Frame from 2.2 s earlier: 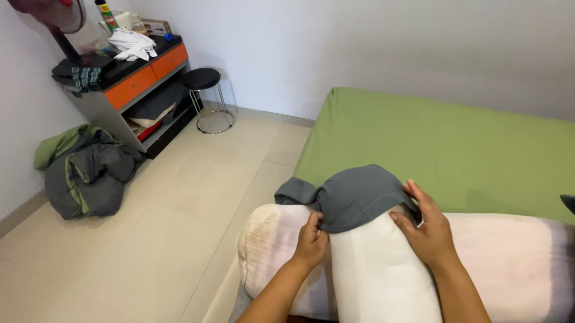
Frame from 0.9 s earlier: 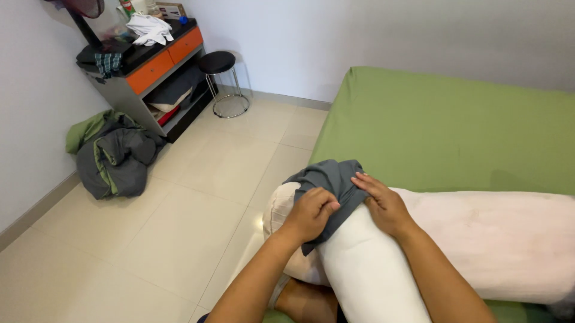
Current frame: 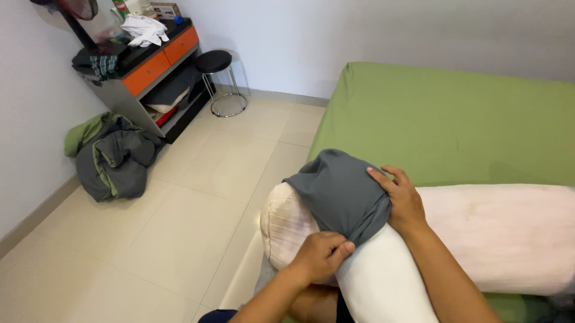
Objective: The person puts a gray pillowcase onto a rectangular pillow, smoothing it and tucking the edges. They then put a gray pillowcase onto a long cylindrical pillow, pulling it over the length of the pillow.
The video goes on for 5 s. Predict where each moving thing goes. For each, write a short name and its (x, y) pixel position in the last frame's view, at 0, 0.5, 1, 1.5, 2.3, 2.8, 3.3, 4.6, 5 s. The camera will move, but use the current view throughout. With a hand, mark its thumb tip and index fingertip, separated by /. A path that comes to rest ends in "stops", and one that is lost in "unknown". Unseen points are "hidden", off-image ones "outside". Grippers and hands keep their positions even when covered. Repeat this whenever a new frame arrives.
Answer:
gray pillowcase: (343, 196) (330, 214) (322, 191) (338, 206) (357, 217) (355, 200) (361, 211) (312, 163) (303, 159)
long white cylindrical pillow: (382, 278) (366, 289) (357, 288) (366, 283) outside (396, 305) (418, 318) (369, 289) (367, 301)
left hand: (350, 244)/(340, 248) (338, 169)/(331, 164) (397, 215)/(397, 216) (325, 186)/(315, 185) (342, 181)/(328, 188) (336, 242)/(328, 228) (380, 297)/(373, 289) (316, 208)/(326, 186) (331, 175)/(335, 172)
right hand: (378, 196)/(376, 170) (352, 219)/(352, 207) (335, 232)/(322, 218) (368, 199)/(371, 182) (352, 273)/(352, 268) (406, 255)/(413, 213) (406, 240)/(424, 192) (344, 255)/(352, 212) (323, 265)/(339, 220)

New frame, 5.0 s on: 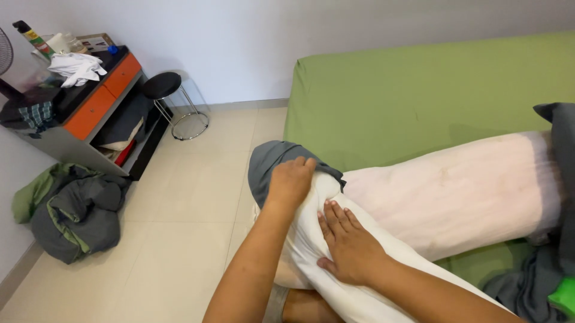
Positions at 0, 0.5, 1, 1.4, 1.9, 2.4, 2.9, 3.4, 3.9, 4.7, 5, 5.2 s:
gray pillowcase: (274, 161) (299, 188) (306, 194) (303, 194) (319, 235) (325, 227) (317, 212) (365, 214) (364, 206) (359, 197) (345, 187) (355, 216)
long white cylindrical pillow: (368, 283) (377, 293) (388, 295) (383, 282) (373, 311) (375, 299) (389, 296) (424, 292) (387, 251) (388, 235) (392, 255) (406, 262)
left hand: (305, 171)/(309, 167) (330, 235)/(329, 231) (334, 258)/(322, 257) (308, 243)/(302, 236) (299, 183)/(292, 175) (318, 195)/(313, 197) (262, 212)/(253, 198) (318, 199)/(306, 180) (304, 188)/(306, 180) (346, 221)/(343, 221) (306, 174)/(305, 173) (315, 181)/(308, 171)
right hand: (319, 261)/(323, 212) (333, 240)/(332, 225) (355, 225)/(353, 210) (362, 203)/(353, 196) (365, 280)/(387, 280) (359, 255)/(368, 249) (373, 252)/(375, 203) (470, 272)/(438, 231) (357, 160)/(360, 139) (380, 173)/(362, 145) (340, 211)/(343, 204) (312, 258)/(311, 252)

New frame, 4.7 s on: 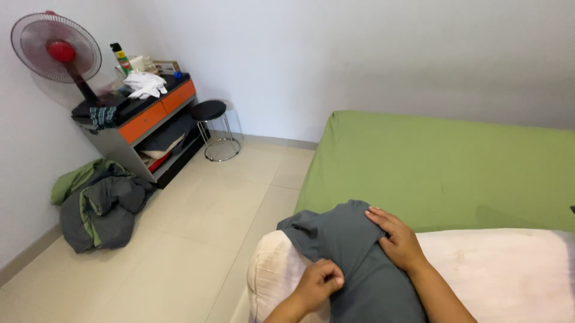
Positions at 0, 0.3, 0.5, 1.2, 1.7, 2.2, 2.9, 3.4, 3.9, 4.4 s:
gray pillowcase: (359, 260) (345, 247) (350, 280) (301, 310) (316, 318) (297, 298) (308, 284) (323, 284) (334, 292) (339, 299)
long white cylindrical pillow: (382, 310) outside outside outside outside outside outside outside outside outside
left hand: (341, 282)/(338, 282) (311, 225)/(310, 223) (318, 234)/(314, 222) (330, 251)/(325, 250) (304, 287)/(304, 280) (290, 224)/(288, 222) (273, 224)/(273, 231) (282, 275)/(287, 267) (285, 299)/(285, 296) (286, 304)/(270, 264)
right hand: (385, 241)/(371, 208) (336, 270)/(340, 265) (298, 313)/(298, 307) outside/(291, 308) (320, 274)/(305, 253) (324, 280)/(321, 273) (308, 284)/(312, 222) (341, 253)/(327, 231) (349, 246)/(358, 242) (375, 273)/(374, 249)

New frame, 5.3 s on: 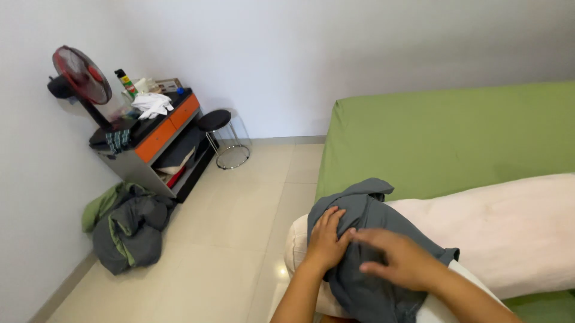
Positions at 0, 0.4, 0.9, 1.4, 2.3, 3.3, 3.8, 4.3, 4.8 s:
gray pillowcase: (368, 247) (357, 249) (346, 233) (379, 250) (357, 265) (354, 252) (369, 251) (384, 249) (407, 222)
long white cylindrical pillow: (440, 305) (452, 301) (447, 304) outside (419, 319) (385, 278) (404, 299) (435, 296) (461, 278)
left hand: (351, 230)/(340, 210) (335, 209)/(331, 209) (397, 241)/(395, 240) (398, 272)/(388, 267) (305, 200)/(301, 198) (373, 205)/(371, 204) (328, 241)/(326, 236) (332, 276)/(327, 261) (369, 282)/(354, 236)
right hand: (364, 278)/(353, 244) (360, 289)/(356, 241) (366, 271)/(363, 252) (398, 248)/(413, 215) (394, 282)/(415, 284) (363, 220)/(367, 186) (384, 194)/(391, 208) (412, 211)/(409, 219) (442, 252)/(453, 211)

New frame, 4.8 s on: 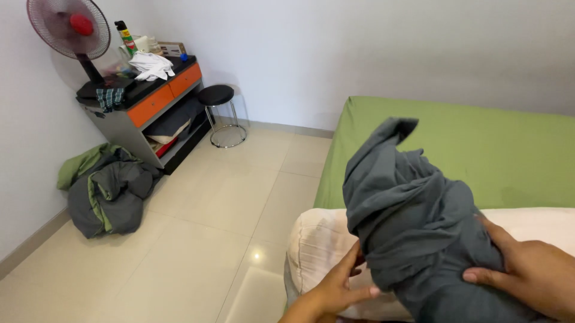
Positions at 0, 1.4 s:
gray pillowcase: (422, 233) (356, 245)
long white cylindrical pillow: (476, 301) (395, 292)
left hand: (374, 291)/(362, 240) (382, 245)/(375, 242)
right hand: (458, 270)/(471, 227) (369, 213)/(359, 206)

